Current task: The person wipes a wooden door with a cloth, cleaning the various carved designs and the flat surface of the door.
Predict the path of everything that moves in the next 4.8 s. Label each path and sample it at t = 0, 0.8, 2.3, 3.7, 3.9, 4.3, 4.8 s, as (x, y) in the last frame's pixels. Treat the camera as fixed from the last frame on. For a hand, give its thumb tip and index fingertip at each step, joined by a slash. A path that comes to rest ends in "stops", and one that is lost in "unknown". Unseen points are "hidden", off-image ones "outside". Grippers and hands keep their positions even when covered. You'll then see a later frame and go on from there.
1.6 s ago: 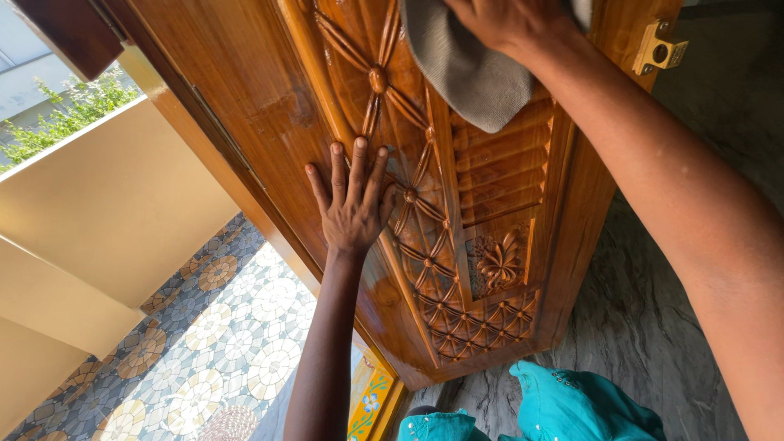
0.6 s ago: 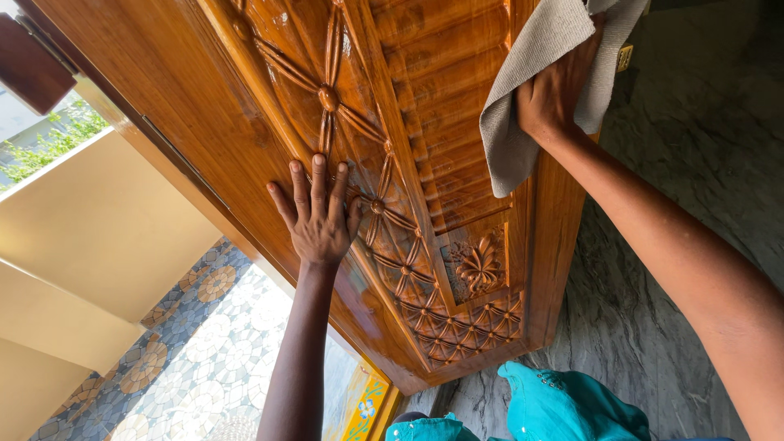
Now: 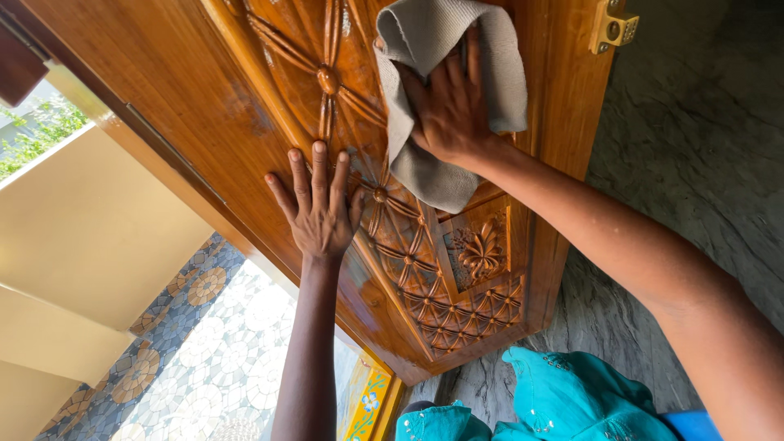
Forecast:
grey cleaning cloth: (448, 98) (421, 132) (348, 116) (328, 91) (309, 111) (276, 146) (370, 157)
left hand: (363, 186)/(342, 153) (372, 195)/(318, 155) (362, 183)/(321, 151) (365, 183)/(324, 151) (369, 188)/(339, 157) (349, 209)/(309, 187) (343, 204)/(303, 176)
right hand: (396, 104)/(398, 60) (399, 156)/(388, 132) (322, 147)/(315, 125) (264, 49)/(297, 49) unknown

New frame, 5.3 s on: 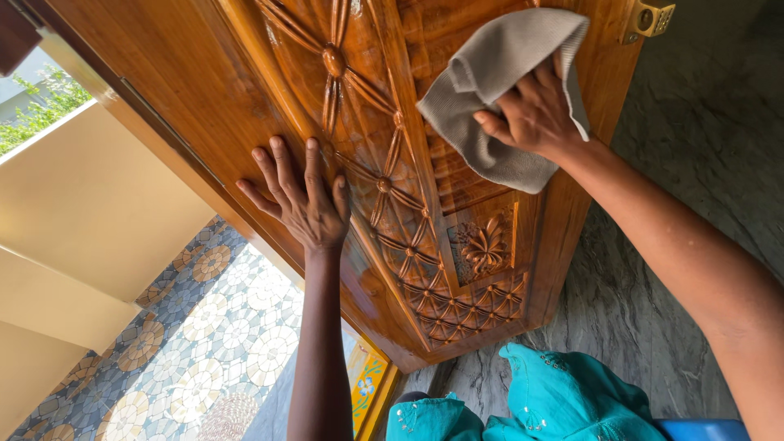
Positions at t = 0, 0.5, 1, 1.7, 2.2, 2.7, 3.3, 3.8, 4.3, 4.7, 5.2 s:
grey cleaning cloth: (508, 98) (606, 123) (509, 135) (414, 138) (439, 72) (307, 100) (303, 197) (401, 227) (436, 149) (387, 122) (330, 197)
left hand: (340, 174)/(309, 142) (341, 175)/(308, 139) (477, 205)/(467, 169) (457, 125)/(451, 80) (490, 53)/outside (319, 49)/(283, 16) (325, 182)/(293, 151) (425, 230)/(429, 201) (462, 157)/(492, 115) (416, 111)/(403, 57) (357, 190)/(338, 154)
right hand: (481, 121)/(482, 72) (568, 121)/(598, 75) (462, 141)/(462, 100) (539, 78)/(552, 19) (537, 87)/(551, 28) (530, 107)/(551, 37) (533, 115)/(556, 45) (528, 114)/(547, 47) (528, 116)/(542, 50) (530, 116)/(548, 50) (534, 113)/(553, 46)

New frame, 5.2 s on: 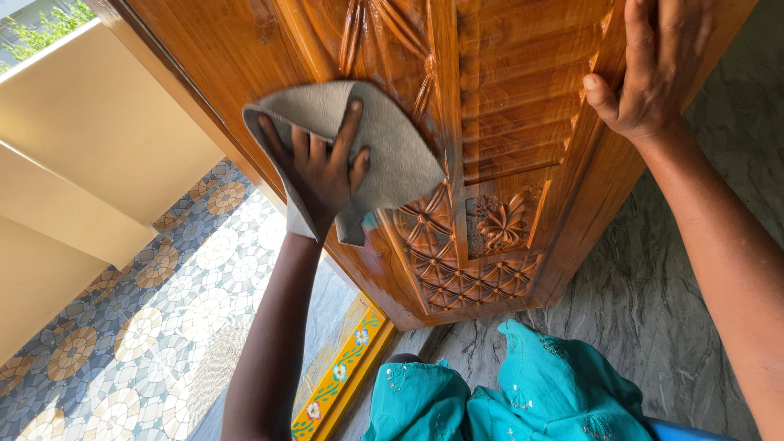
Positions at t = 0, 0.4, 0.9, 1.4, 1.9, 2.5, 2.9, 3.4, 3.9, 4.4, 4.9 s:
grey cleaning cloth: (341, 153) (347, 212) (349, 255) (445, 238) (543, 219) (556, 226) (449, 237) (321, 243) (332, 199) (414, 196) (492, 205)
left hand: (371, 149)/(354, 106) (368, 204)/(371, 179) (351, 260)/(368, 244) (445, 233)/(496, 223) (595, 232)/(611, 184) (583, 232)/(623, 190) (437, 242)/(490, 224) (323, 247)/(359, 229) (355, 207)/(362, 177) (429, 207)/(449, 175) (498, 208)/(556, 181)
right hand: (589, 83)/outside (591, 85)/outside (605, 92)/(657, 21) (598, 96)/(645, 24) (597, 93)/(645, 23) (598, 94)/(645, 20) (596, 96)/(644, 23) (601, 92)/(652, 19) (600, 89)/(652, 15) (597, 92)/(647, 20) (593, 95)/(639, 24)

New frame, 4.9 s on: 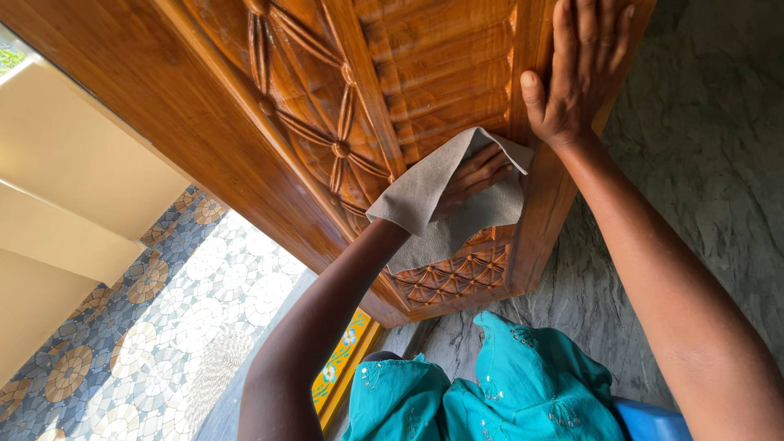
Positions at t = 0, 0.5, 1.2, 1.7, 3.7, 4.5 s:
grey cleaning cloth: (451, 196) (445, 139) (287, 101) (317, 179) hidden (224, 144)
left hand: (459, 198)/(509, 167) (455, 152)/(501, 112) (279, 78)/(252, 19) (330, 170)/(305, 135) unknown
right hand: (531, 78)/(568, 3) (533, 79)/(569, 7) (543, 72)/outside (545, 71)/outside (539, 75)/outside (548, 65)/outside

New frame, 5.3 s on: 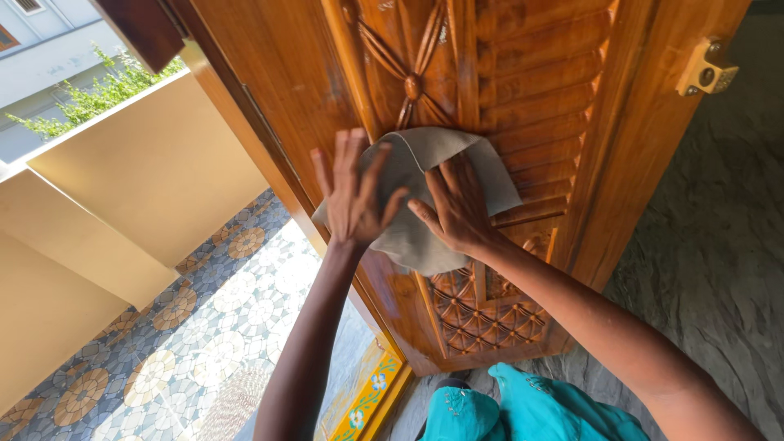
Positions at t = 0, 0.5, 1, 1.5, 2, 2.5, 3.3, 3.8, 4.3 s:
grey cleaning cloth: (419, 196) (338, 134) (412, 96) (644, 87) (608, 88) (439, 120) (360, 126) (545, 76) (608, 65)
left hand: (404, 188)/(377, 146) (374, 203)/(327, 174) (367, 201)/(336, 173) (362, 192)/(342, 168) (358, 191)/(339, 166) (366, 195)/(343, 170) (364, 199)/(332, 182) (355, 193)/(334, 171) (353, 193)/(333, 172)
right hand: (408, 202)/(420, 152) (301, 156)/(292, 121) (380, 115)/(389, 57) (595, 67)/(651, 1) (551, 78)/(600, 17) (387, 129)/(384, 74) (330, 146)/(323, 99) (509, 81)/outside (552, 54)/outside

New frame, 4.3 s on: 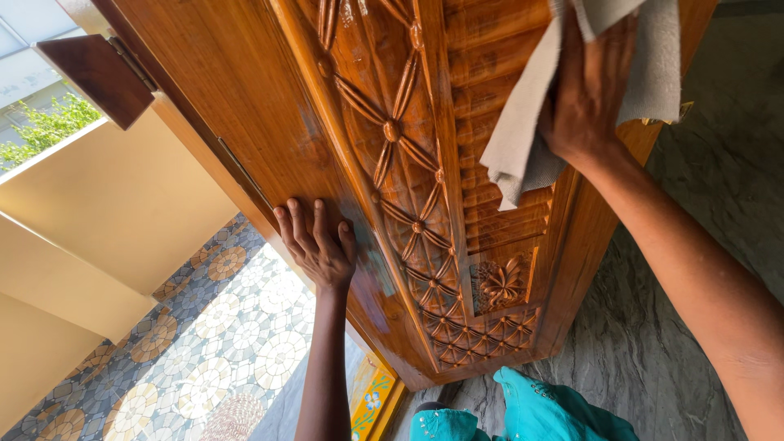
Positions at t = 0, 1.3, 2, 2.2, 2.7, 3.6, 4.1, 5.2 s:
grey cleaning cloth: (582, 86) (354, 172) (560, 116) (610, 116) (541, 122) (333, 207) (458, 174) (491, 175)
left hand: (339, 221)/(317, 202) (350, 222)/(318, 207) (339, 224)/(317, 205) (338, 224)/(316, 206) (340, 223)/(319, 205) (347, 251)/(313, 228) (340, 236)/(308, 210) (352, 263)/(305, 249)
right hand: (528, 76)/(578, 9) (322, 190)/(315, 152) (533, 118)/(567, 48) (596, 88)/(656, 35) (503, 109)/(543, 52) (301, 221)/(278, 197) (429, 192)/(437, 147) (454, 187)/(464, 141)

